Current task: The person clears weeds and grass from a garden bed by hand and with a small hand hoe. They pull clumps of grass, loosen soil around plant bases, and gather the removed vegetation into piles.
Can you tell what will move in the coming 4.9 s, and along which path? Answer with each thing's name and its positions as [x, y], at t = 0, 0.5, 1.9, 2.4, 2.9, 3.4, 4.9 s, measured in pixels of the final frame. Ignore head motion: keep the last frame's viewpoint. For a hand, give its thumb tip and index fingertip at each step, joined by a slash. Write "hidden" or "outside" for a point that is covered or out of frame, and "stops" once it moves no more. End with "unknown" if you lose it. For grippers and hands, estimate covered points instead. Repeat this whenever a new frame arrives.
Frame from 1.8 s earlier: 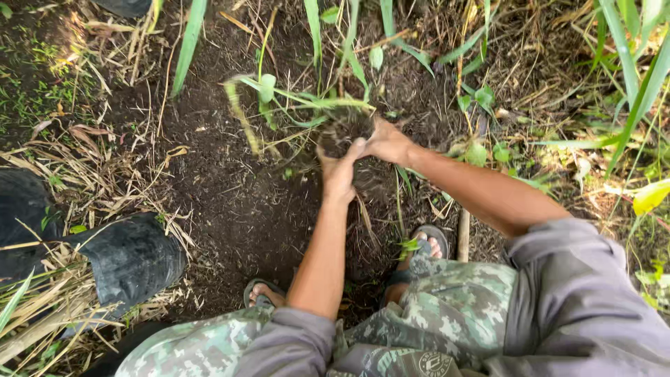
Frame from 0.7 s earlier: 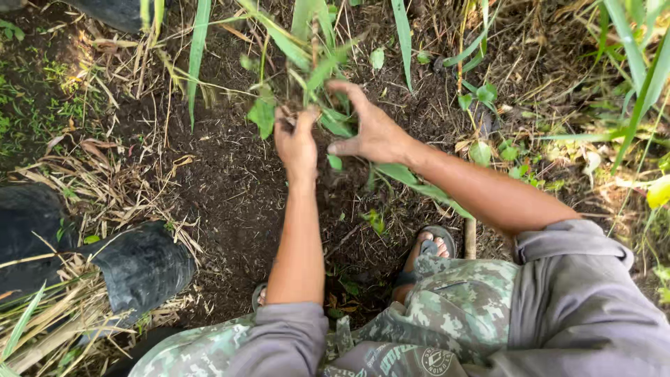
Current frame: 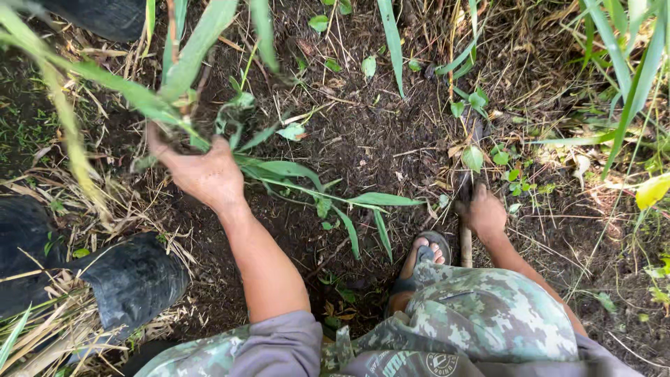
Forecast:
bunch of weeds and grass with soil: [204, 141] [210, 146] [244, 172] [259, 179] [254, 175] [234, 188] [232, 133]
small hand hoe with wooden handle: [467, 204] [476, 196] [320, 21] stops
left hand: [221, 139]/[160, 128] [226, 143]/[202, 129] [240, 171]/[228, 172] [253, 175]/[247, 175] [250, 168]/[242, 172] [245, 178]/[228, 177] [242, 122]/[209, 134]
right hand: [459, 204]/[481, 190] [468, 205]/[485, 187] [239, 44]/[262, 47] [224, 18]/[245, 26] [255, 46]/[249, 12] [263, 123]/[270, 107] [261, 36]/[255, 8]

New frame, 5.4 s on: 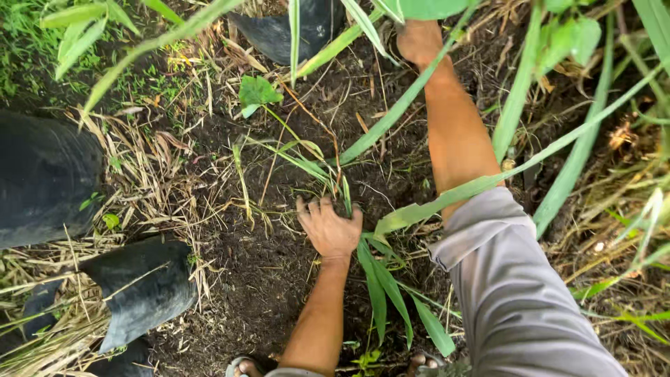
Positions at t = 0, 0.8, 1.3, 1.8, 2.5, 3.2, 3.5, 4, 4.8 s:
bunch of weeds and grass with soil: [340, 199] [345, 230] [332, 274] [315, 285] [431, 242] [309, 288] [361, 275] [400, 285] [399, 271]
left hand: [352, 208]/[324, 197] [361, 225]/[320, 193] [347, 284]/[309, 261] [336, 294]/[289, 285] [430, 261]/[417, 235] [316, 292]/[311, 281] [355, 301]/[358, 282] [402, 306]/[375, 276] [407, 293]/[385, 273]
right hand: [408, 17]/[409, 8] [383, 158]/[380, 134] [413, 249]/[424, 210] [364, 238]/[382, 208] [468, 262]/[488, 221] [359, 238]/[378, 196] [378, 299]/[394, 250] [417, 303]/[432, 276] [409, 311]/[426, 275]

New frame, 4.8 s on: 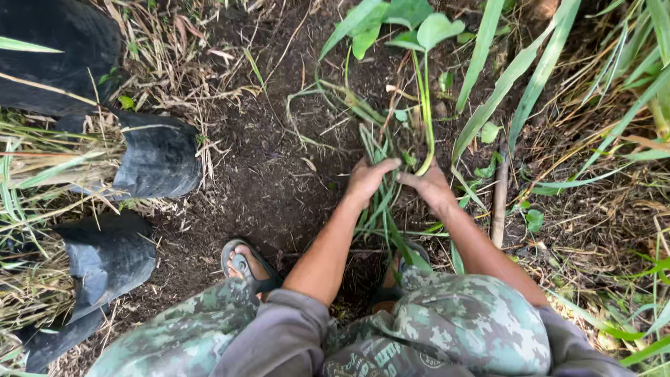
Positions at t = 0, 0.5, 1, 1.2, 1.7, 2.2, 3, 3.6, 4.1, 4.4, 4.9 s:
bunch of weeds and grass with soil: [393, 152] [417, 81] hidden hidden hidden hidden hidden hidden hidden hidden hidden
left hand: [398, 165]/[379, 162] [408, 92]/[394, 79] unknown
right hand: [398, 181]/[417, 161] [412, 121]/[415, 94] unknown

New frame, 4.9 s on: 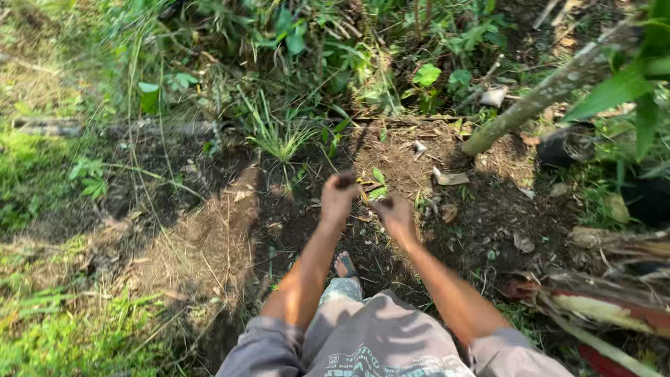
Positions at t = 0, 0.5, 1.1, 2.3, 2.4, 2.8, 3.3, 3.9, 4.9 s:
left hand: [360, 189]/[354, 176] [479, 346]/[488, 335] outside outside outside outside outside outside outside
right hand: [370, 204]/[378, 207] [464, 365]/[469, 362] outside outside outside outside outside outside outside

